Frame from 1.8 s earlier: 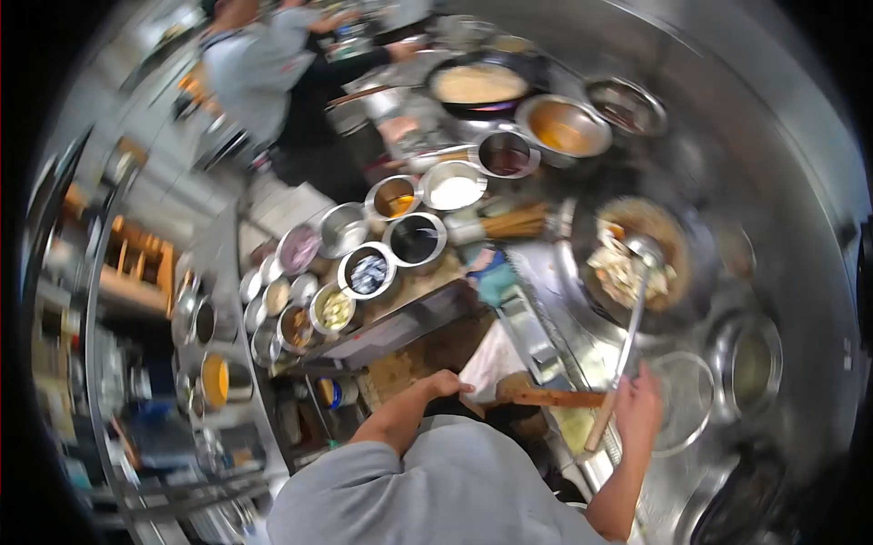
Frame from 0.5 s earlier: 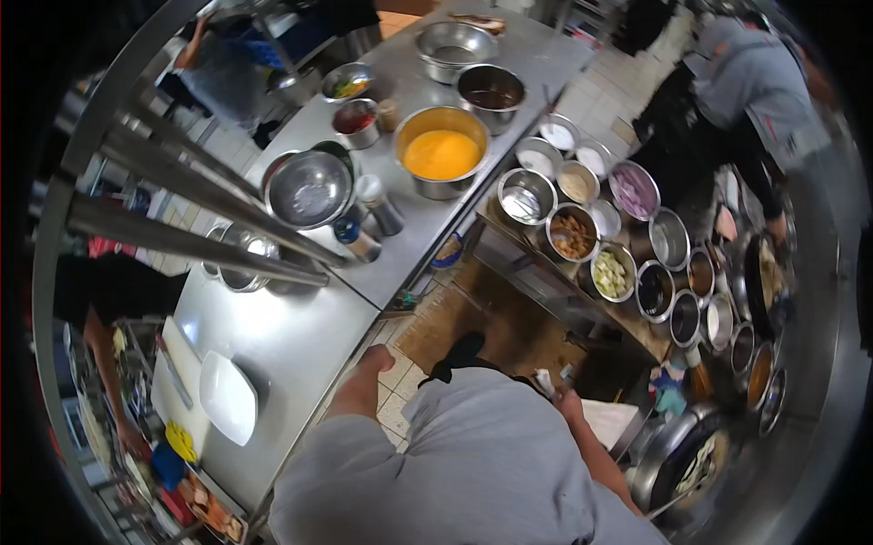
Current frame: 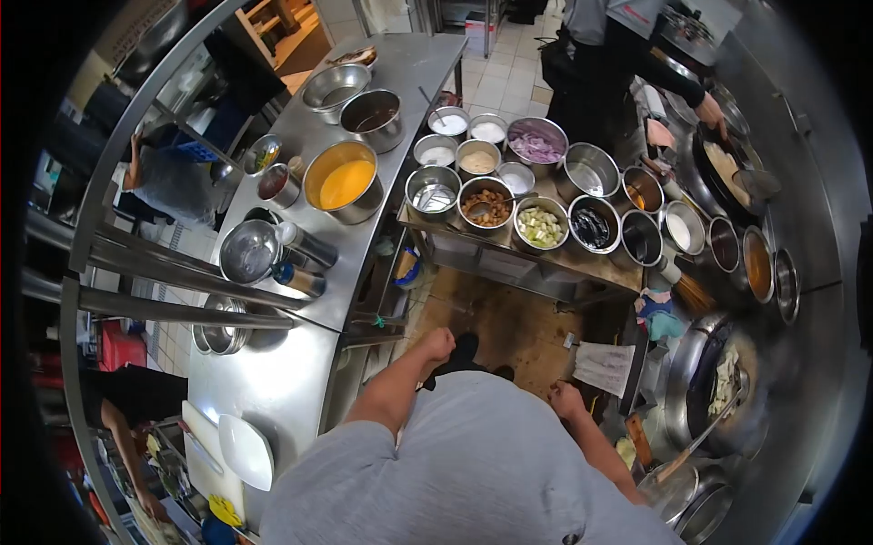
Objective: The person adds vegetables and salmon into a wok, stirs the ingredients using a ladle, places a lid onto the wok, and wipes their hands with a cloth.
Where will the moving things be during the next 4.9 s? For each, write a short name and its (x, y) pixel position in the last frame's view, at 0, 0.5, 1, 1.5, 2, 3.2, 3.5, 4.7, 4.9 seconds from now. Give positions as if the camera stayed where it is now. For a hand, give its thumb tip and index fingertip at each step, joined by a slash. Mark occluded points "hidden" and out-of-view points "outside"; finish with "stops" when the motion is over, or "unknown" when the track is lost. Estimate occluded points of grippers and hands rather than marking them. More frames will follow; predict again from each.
pinch of green vegetables: hidden hidden hidden hidden hidden hidden hidden (482, 208) (524, 280)
left hand: (452, 343)/(449, 348) (449, 374)/(445, 378) (437, 362)/(431, 365) (407, 215)/(403, 217) (404, 209)/(405, 215) (435, 195)/(436, 193) (440, 194)/(442, 194) (485, 207)/(483, 205) (517, 279)/(517, 275)
right hand: (551, 391)/(554, 386) (546, 423)/(545, 425) (553, 411)/(548, 414) (542, 426)/(537, 426) (509, 425)/(506, 425) (519, 437)/(514, 437) (514, 440)/(508, 442) stops

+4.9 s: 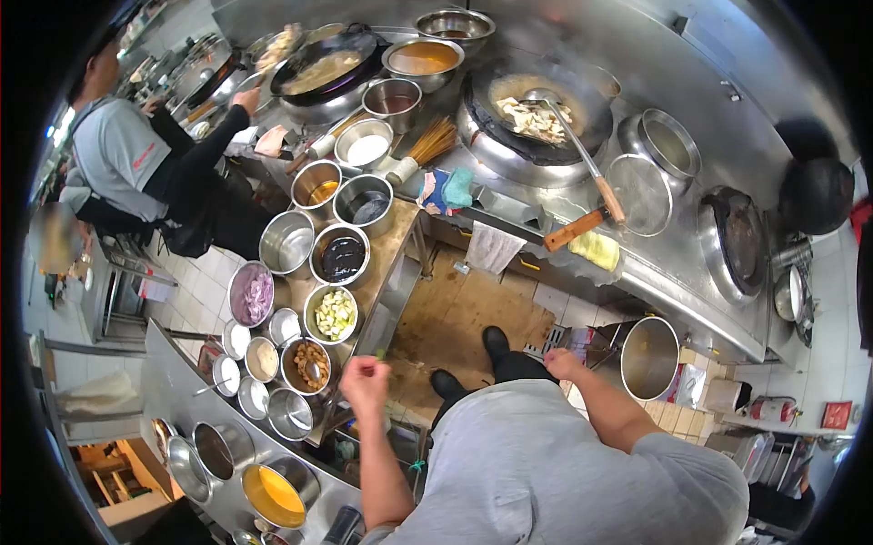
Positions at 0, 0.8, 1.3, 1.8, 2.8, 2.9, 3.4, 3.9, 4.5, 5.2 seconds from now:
long steel ladle with wooden grip: (580, 147) (580, 139) (610, 134) (587, 122) (597, 125) (598, 128) (577, 116) (582, 124) (631, 145) (613, 214)
pinch of green vegetables: (381, 358) (520, 158) (549, 72) hidden hidden hidden hidden hidden hidden hidden
left hand: (378, 365)/(374, 366) (521, 167)/(516, 165) (545, 77)/(542, 72) (475, 283)/(469, 286) (451, 305)/(448, 310) (448, 308)/(445, 315) (447, 306)/(449, 312) (449, 313)/(444, 315) (442, 307)/(441, 310) (447, 300)/(443, 305)
right hand: (546, 364)/(547, 361) (610, 186)/(610, 185) (626, 180)/(623, 177) (603, 164)/(602, 155) (607, 158)/(608, 146) (612, 164)/(612, 153) (590, 147)/(591, 136) (595, 160)/(601, 147) (620, 190)/(635, 179) (588, 241)/(579, 249)

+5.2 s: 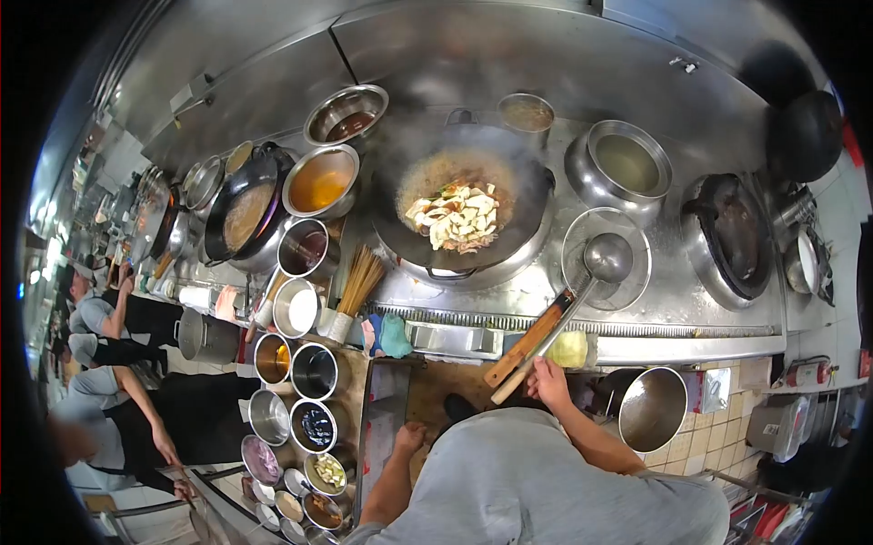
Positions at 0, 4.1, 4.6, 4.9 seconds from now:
left hand: (425, 427)/(424, 428) (434, 457)/(428, 455) (435, 456)/(427, 455) (416, 453)/(413, 449)

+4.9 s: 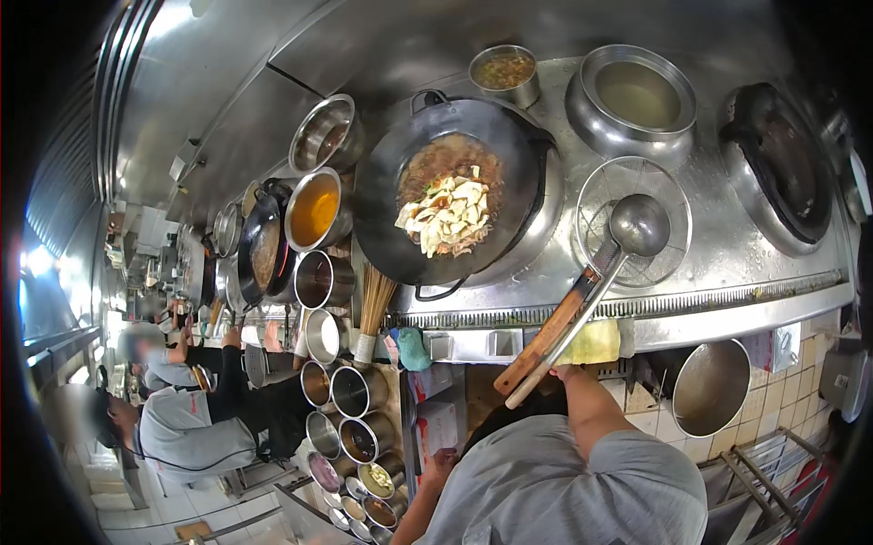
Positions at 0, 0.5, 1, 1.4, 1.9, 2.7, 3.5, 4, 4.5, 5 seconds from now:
long steel ladle with wooden grip: (589, 305) (589, 305) (589, 305) (589, 305) (631, 301) (534, 308) (510, 253) (522, 238) (540, 255) (537, 238)
left hand: (455, 456)/(454, 452) (444, 443)/(446, 439) (482, 413)/(486, 410) (440, 442)/(436, 441) (503, 435)/(500, 436) (521, 380)/(519, 378) (507, 385)/(506, 386) (505, 386)/(504, 386) (512, 384)/(510, 386) (540, 379)/(545, 368)

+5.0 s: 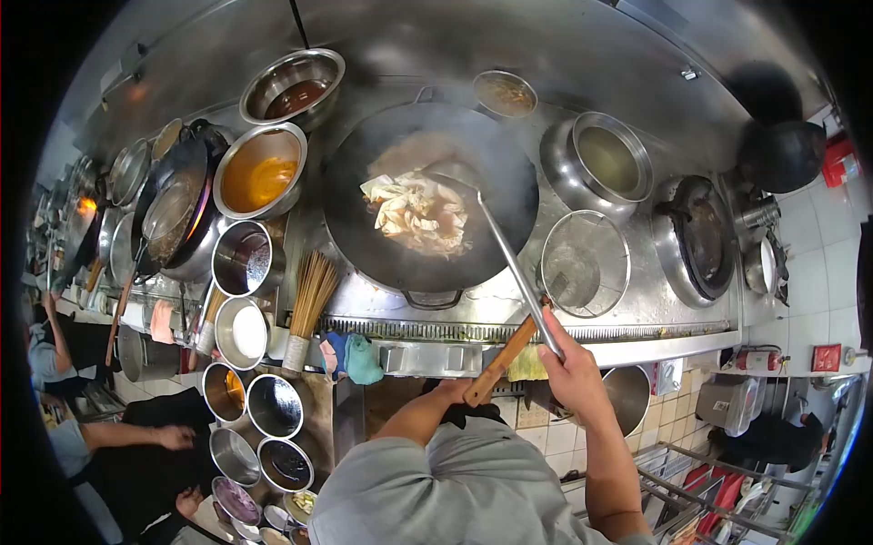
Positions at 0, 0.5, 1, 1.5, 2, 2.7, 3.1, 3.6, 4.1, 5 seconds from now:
long steel ladle with wooden grip: (513, 262) (499, 260) (460, 244) (558, 298) (475, 298) (521, 277) (494, 230) (608, 288) (552, 348) (551, 344)
left hand: (472, 394)/(475, 383) (478, 392)/(480, 381) (479, 390)/(481, 378) (481, 390)/(485, 378) (481, 390)/(485, 377) (479, 389)/(484, 374) (477, 389)/(483, 373) (472, 389)/(479, 374) (469, 388)/(476, 373) (467, 435)/(476, 424)
right hand: (543, 353)/(548, 311) (535, 342)/(537, 304) (519, 311)/(510, 279) (607, 382)/(607, 353) (532, 384)/(531, 350) (537, 362)/(550, 329) (524, 312)/(532, 275) (575, 372)/(597, 345) (542, 382)/(541, 379) outside

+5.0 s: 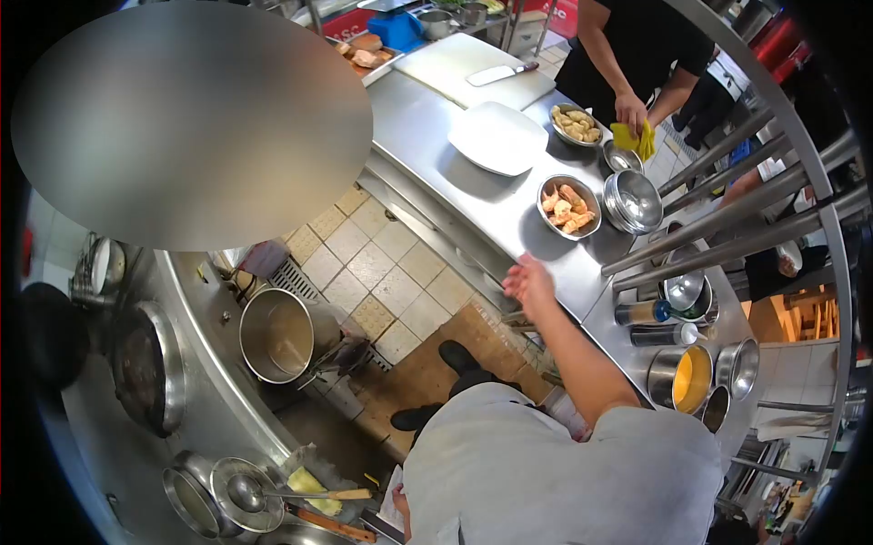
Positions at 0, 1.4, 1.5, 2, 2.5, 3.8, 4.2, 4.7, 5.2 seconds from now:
long steel ladle with wooden grip: (300, 495) (300, 495) (291, 494) (274, 485) (263, 525) outside outside outside outside
small steel bowl: (569, 208) outside outside outside outside outside outside stops
salmon pieces: (567, 207) outside outside outside stops
left hand: (404, 476)/(392, 473) outside outside outside outside outside outside stops
right hand: (524, 257)/(518, 265) (334, 502)/(335, 495) (332, 508)/(334, 504) (319, 501)/(314, 500) (292, 534)/(284, 531) outside outside outside outside

